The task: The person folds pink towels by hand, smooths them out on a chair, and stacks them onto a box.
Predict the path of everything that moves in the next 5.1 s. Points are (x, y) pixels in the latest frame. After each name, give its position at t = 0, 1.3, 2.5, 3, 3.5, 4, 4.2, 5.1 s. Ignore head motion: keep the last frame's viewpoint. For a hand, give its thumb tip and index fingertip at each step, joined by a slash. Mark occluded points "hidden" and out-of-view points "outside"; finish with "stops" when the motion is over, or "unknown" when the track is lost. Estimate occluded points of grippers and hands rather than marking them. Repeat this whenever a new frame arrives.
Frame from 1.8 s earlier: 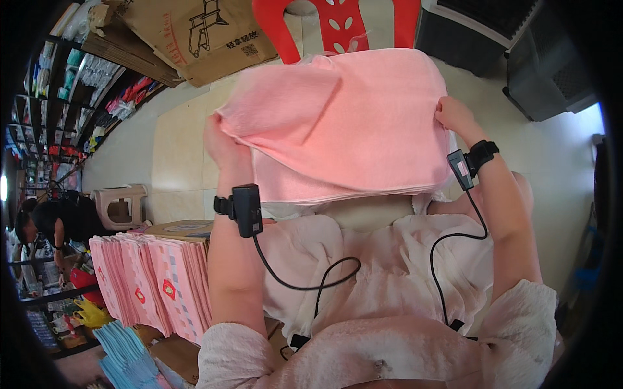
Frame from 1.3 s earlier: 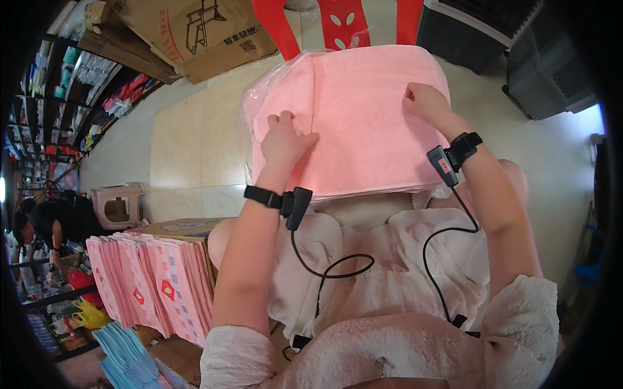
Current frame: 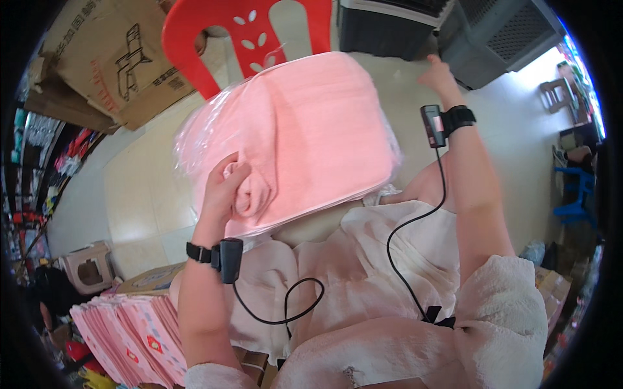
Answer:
pink towel with checkered stripe and red tag: (297, 136) (309, 137) (293, 140) (289, 141) (297, 146) (295, 164) (295, 161) (292, 159)
left hand: (246, 166)/(244, 155) (246, 158)/(251, 149) (235, 165)/(249, 145) (236, 164)/(247, 150) (246, 151)/(251, 170) (271, 150)/(271, 143) (266, 147)/(276, 137) (289, 162)/(290, 144)
right hand: (421, 70)/(429, 63) (405, 94)/(404, 91) (346, 102)/(346, 88) (346, 104)/(357, 93) (341, 74)/(342, 51) (293, 156)/(272, 113) (290, 155)/(268, 125) (279, 140)/(278, 129)

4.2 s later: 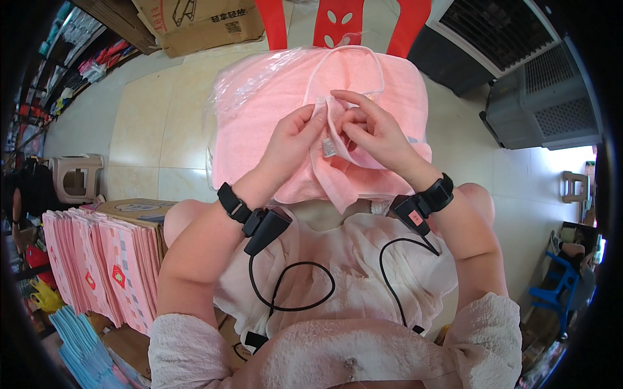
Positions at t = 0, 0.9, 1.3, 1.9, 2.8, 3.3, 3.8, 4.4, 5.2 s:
pink towel with checkered stripe and red tag: (346, 141) (349, 137) (403, 110) (396, 110) (379, 114) (351, 110) (348, 108) (353, 106) (344, 109)
left hand: (324, 117)/(334, 112) (343, 139)/(349, 123) (309, 124)/(325, 89) (335, 153)/(340, 141) (309, 133)/(305, 128) (244, 96)/(241, 111) (236, 96)/(228, 99) (232, 99)/(229, 98) (225, 94)/(224, 98)
right hand: (344, 133)/(333, 97) (348, 114)/(354, 103) (514, 31)/(507, 30) (486, 41)/(471, 38) (493, 53)/(485, 52) (472, 58)/(467, 56) (449, 76)/(447, 62) (452, 78)/(451, 65) (444, 79)/(443, 66)

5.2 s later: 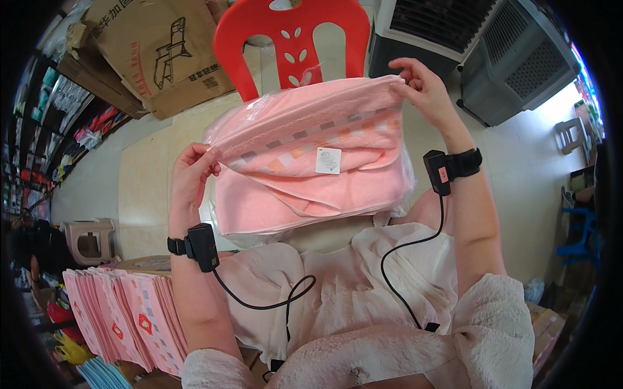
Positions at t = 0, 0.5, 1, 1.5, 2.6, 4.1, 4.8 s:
pink towel with checkered stripe and red tag: (311, 141) (317, 136) (322, 39) (280, 94) (320, 168) (323, 134) (313, 139)
left hand: (212, 150)/(212, 153) (214, 129)/(213, 127) (98, 8)/outside (108, 55)/(118, 50) (250, 236)/(252, 231) (250, 123)/(241, 120) (257, 135)/(241, 132)
right hand: (396, 85)/(393, 74) (421, 78)/(423, 78) outside outside (415, 203)/(415, 200) (377, 98)/(383, 91) (345, 138)/(353, 138)

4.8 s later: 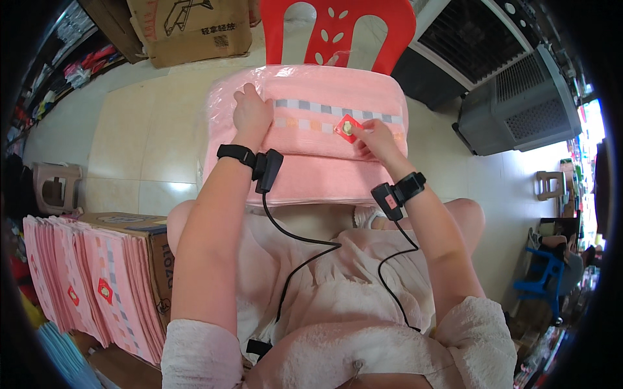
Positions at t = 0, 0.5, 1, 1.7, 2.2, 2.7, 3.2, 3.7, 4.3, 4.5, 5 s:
pink towel with checkered stripe and red tag: (326, 119) (330, 121) (326, 121) (306, 163) (346, 176) (382, 156) (309, 36) (106, 305) (123, 296) (119, 295) (105, 291)
left hand: (268, 100)/(251, 93) (274, 113)/(261, 125) (256, 114)/(254, 131) (256, 124)/(256, 119) (349, 150)/(352, 115) (350, 168)/(354, 146) (225, 206)/(221, 184) (103, 363)/(101, 356) (131, 344)/(127, 343) (131, 343)/(123, 345) unknown
right hand: (357, 126)/(363, 128) (390, 132)/(399, 135) (391, 135)/(388, 139) (350, 201)/(347, 210) (343, 154)/(330, 107) (402, 109)/(400, 85) unknown

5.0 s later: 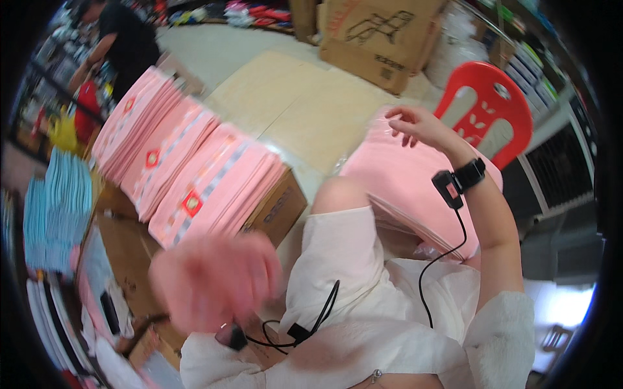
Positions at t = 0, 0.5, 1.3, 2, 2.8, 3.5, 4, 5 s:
pink towel with checkered stripe and red tag: (409, 185) (409, 185) (460, 184) (462, 182) (479, 193) (484, 194) (476, 191) (464, 193)
left hand: (219, 312)/(198, 299) (541, 297)/(542, 331) (544, 230)/(568, 223) (514, 269)/(521, 271) (486, 166)/(494, 166) (383, 139)/(377, 129) (420, 154)/(410, 151) (442, 162)/(435, 159)
right hand: (394, 125)/(392, 123) (498, 200)/(493, 199) (484, 216)/(484, 222) (467, 209)/(471, 212) (488, 201)/(493, 200) (558, 239)/(552, 236) (524, 194)/(523, 199) (494, 178)/(496, 179)

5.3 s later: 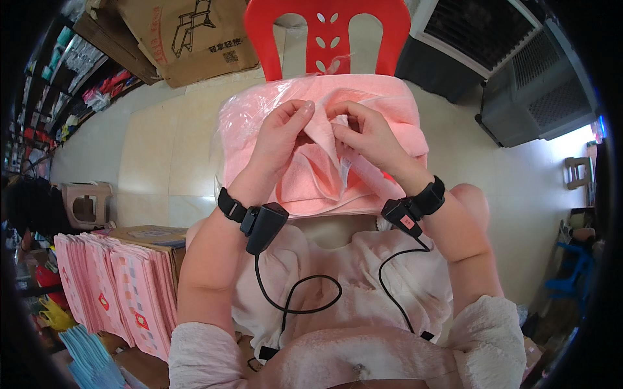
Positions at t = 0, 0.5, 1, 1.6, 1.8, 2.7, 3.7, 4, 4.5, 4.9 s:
pink towel with checkered stripe and red tag: (336, 156) (347, 157) (349, 162) (373, 145) (406, 128) (403, 119) (356, 125) (360, 123) (346, 142) (357, 138)
left hand: (306, 104)/(314, 107) (322, 125)/(323, 119) (326, 129)/(331, 127) (338, 154)/(341, 140) (351, 164)/(359, 150) (357, 201)/(366, 184) (256, 123)/(259, 116) (225, 91)/(227, 89) (184, 68)/(187, 72) (133, 87)/(138, 83)
right hand: (336, 129)/(327, 114) (344, 129)/(337, 123) (341, 128)/(338, 116) (395, 70)/(402, 64) (469, 39)/(472, 42) (474, 36)/(460, 27) (450, 84)/(448, 78) (485, 95)/(482, 81) (470, 170)/(445, 156) (508, 100)/(490, 88)

